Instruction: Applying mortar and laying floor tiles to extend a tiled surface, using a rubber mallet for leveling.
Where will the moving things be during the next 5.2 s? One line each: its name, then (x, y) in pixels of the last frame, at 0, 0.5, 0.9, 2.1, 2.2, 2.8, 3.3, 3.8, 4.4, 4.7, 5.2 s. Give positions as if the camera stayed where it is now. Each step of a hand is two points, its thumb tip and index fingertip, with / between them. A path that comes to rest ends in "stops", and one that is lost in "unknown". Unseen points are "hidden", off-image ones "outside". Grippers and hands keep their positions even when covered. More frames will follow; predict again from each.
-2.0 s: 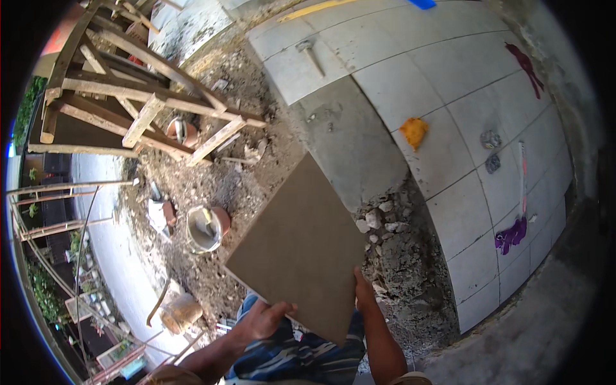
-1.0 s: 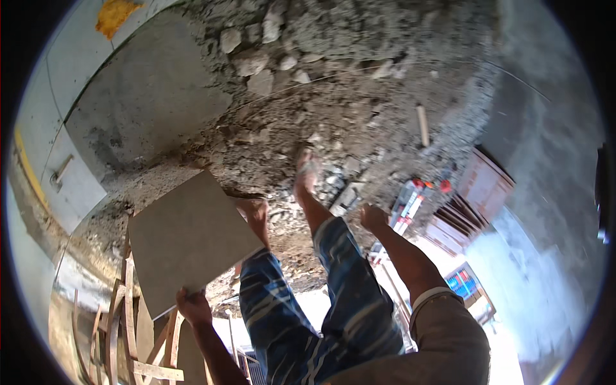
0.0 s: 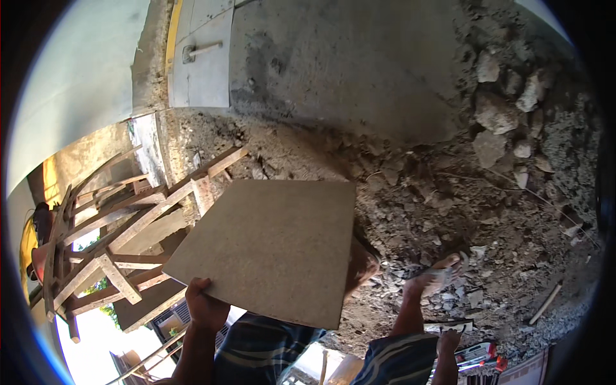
square grey floor tile: (272, 248) (269, 231) (256, 231) (300, 236) hidden hidden hidden hidden hidden hidden hidden
rectangular steel trowel: (449, 328) (497, 347) (509, 302) (234, 61) (227, 49) (256, 38) (245, 120) (253, 62) (281, 49) (248, 59) (256, 63)
left hand: (206, 282)/(220, 258) (203, 259)/(220, 244) (194, 251)/(214, 245) (293, 317)/(308, 319) unknown
right hand: (443, 335)/(448, 328) (474, 359)/(482, 361) (496, 297)/(495, 303) (215, 61)/(224, 70) (210, 49)/(216, 58) (239, 46)/(240, 52) (227, 126)/(236, 128) (234, 71)/(242, 77) (255, 57)/(270, 63) (229, 69)/(238, 81) (233, 69)/(250, 80)

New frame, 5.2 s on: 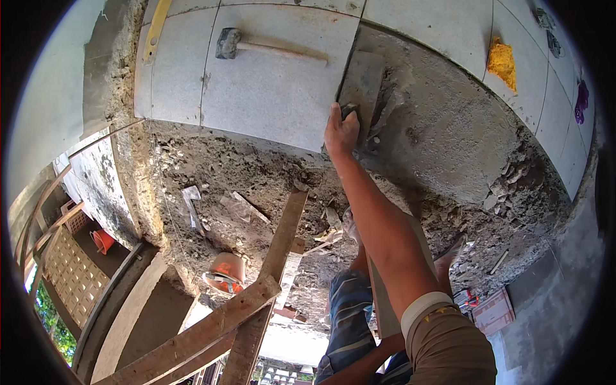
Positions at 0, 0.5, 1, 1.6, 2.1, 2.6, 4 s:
square grey floor tile: hidden hidden (380, 266) (367, 269) (382, 267) (383, 268) (390, 264)
rectangular steel trowel: (357, 104) (360, 104) (417, 117) (387, 94) (453, 133) (457, 144) (467, 150)
right hand: (334, 104)/(341, 120) (340, 109)/(348, 118) (401, 115)/(404, 128) (374, 96)/(377, 109) (437, 129)/(434, 145) (449, 142)/(442, 154) (456, 154)/(454, 166)

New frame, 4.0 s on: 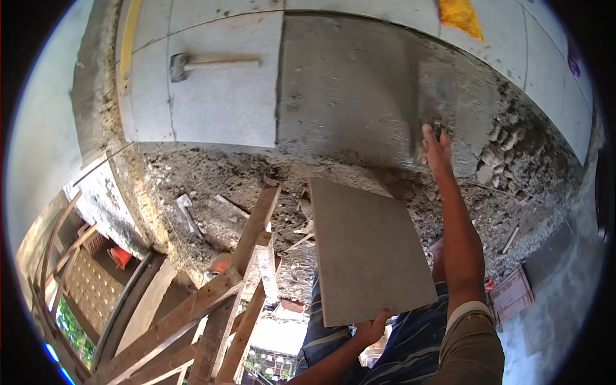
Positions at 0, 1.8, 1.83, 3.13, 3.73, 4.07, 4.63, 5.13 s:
square grey floor tile: (368, 252) (350, 253) (352, 253) (361, 255) (363, 260) stops
rectangular steel trowel: (436, 117) (396, 92) (406, 97) (456, 148) (418, 152) (445, 145) (424, 151) (439, 136)
left hand: (385, 311)/(386, 308) (357, 319)/(368, 307) (356, 318)/(367, 305) (364, 316)/(369, 305) (374, 320)/(374, 311) (373, 317)/(373, 313) (373, 322)/(373, 310) (376, 317)/(376, 314)
right hand: (423, 124)/(426, 138) (378, 95)/(382, 108) (391, 101)/(394, 115) (448, 172)/(450, 168) (420, 169)/(429, 168) (447, 164)/(454, 166) (429, 168)/(435, 166) (444, 159)/(447, 158)

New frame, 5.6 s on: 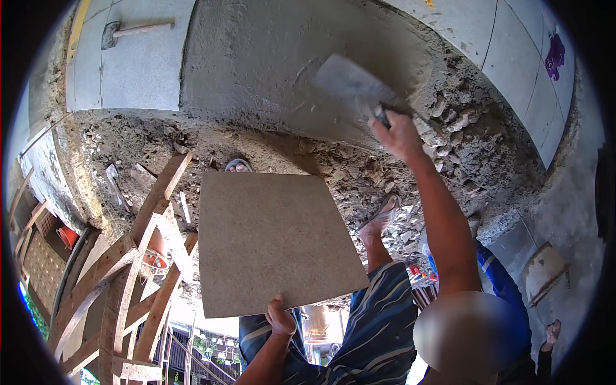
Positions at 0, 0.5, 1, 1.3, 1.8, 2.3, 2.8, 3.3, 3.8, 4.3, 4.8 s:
square grey floor tile: (274, 244) (274, 243) (267, 242) (272, 241) (271, 240) (268, 239) (270, 236) (272, 233) (249, 239) (273, 235) (272, 236)
rectangular steel trowel: (368, 96) (382, 123) (266, 103) (363, 90) (352, 76) (329, 43) (376, 69) (401, 89) (232, 53) (388, 86) (399, 107)
left hand: (281, 307)/(279, 297) (278, 301)/(280, 303) (274, 297)/(275, 300) (269, 294)/(270, 296) (256, 291)/(261, 288) (255, 289)/(259, 286) (253, 284)/(262, 282) (275, 298)/(271, 283) (277, 302)/(277, 287) stops
right hand: (372, 120)/(382, 127) (385, 144)/(393, 147) (250, 124)/(265, 128) (346, 101)/(353, 112) (337, 90)/(348, 103) (307, 48)/(312, 65) (358, 69)/(353, 90) (379, 81)/(370, 98) (212, 57)/(220, 76) (372, 90)/(376, 101) (404, 101)/(397, 110)

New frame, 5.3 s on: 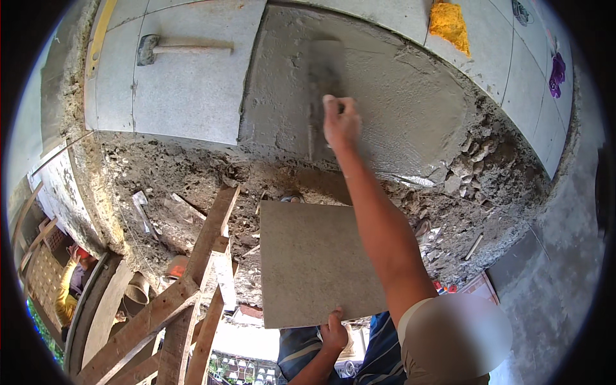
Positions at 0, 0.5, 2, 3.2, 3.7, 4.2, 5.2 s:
square grey floor tile: (322, 263) (326, 263) (323, 259) (319, 263) (323, 268) (348, 278) (332, 87)
rectangular steel trowel: (327, 96) (389, 108) (375, 136) (466, 164) (457, 229) (463, 234) hidden
left hand: (336, 321)/(339, 311) (343, 316)/(345, 308) (336, 318)/(339, 309) (317, 312)/(316, 312) (324, 321)/(323, 317) (369, 319)/(357, 310) (295, 143)/(301, 134)
right hand: (328, 97)/(339, 103) (389, 114)/(401, 120) (373, 121)/(372, 117) (454, 170)/(452, 167) (451, 239)/(452, 233) (398, 232)/(395, 237) (426, 65)/(420, 68)

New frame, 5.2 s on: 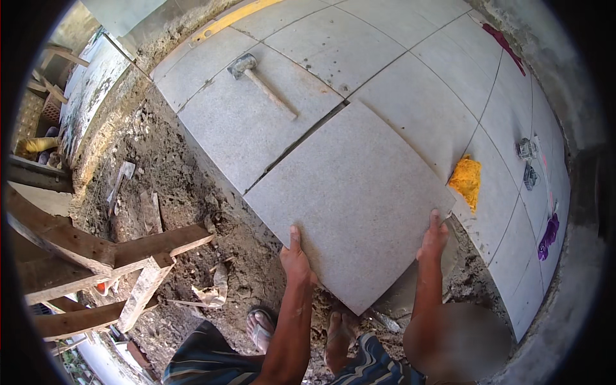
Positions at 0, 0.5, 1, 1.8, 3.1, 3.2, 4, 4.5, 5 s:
rubber mallet with wooden handle: (260, 83) (260, 83) (260, 83) (260, 83) (260, 83) (260, 83) (255, 81) (291, 120) (424, 180)
left hand: (293, 227)/(300, 226) (290, 217)/(295, 219) (288, 219)/(295, 221) (294, 225)/(294, 223) (282, 228)/(259, 223) (287, 209)/(253, 200) (283, 100)/(273, 93) (299, 181)/(302, 187) (330, 176)/(300, 137)
right hand: (436, 210)/(428, 215) (427, 200)/(424, 201) (426, 203)/(422, 202) (438, 198)/(430, 195) (453, 200)/(466, 195) (469, 198)/(477, 189) (429, 208)/(430, 210) (356, 238)/(355, 226) (413, 205)/(415, 199)

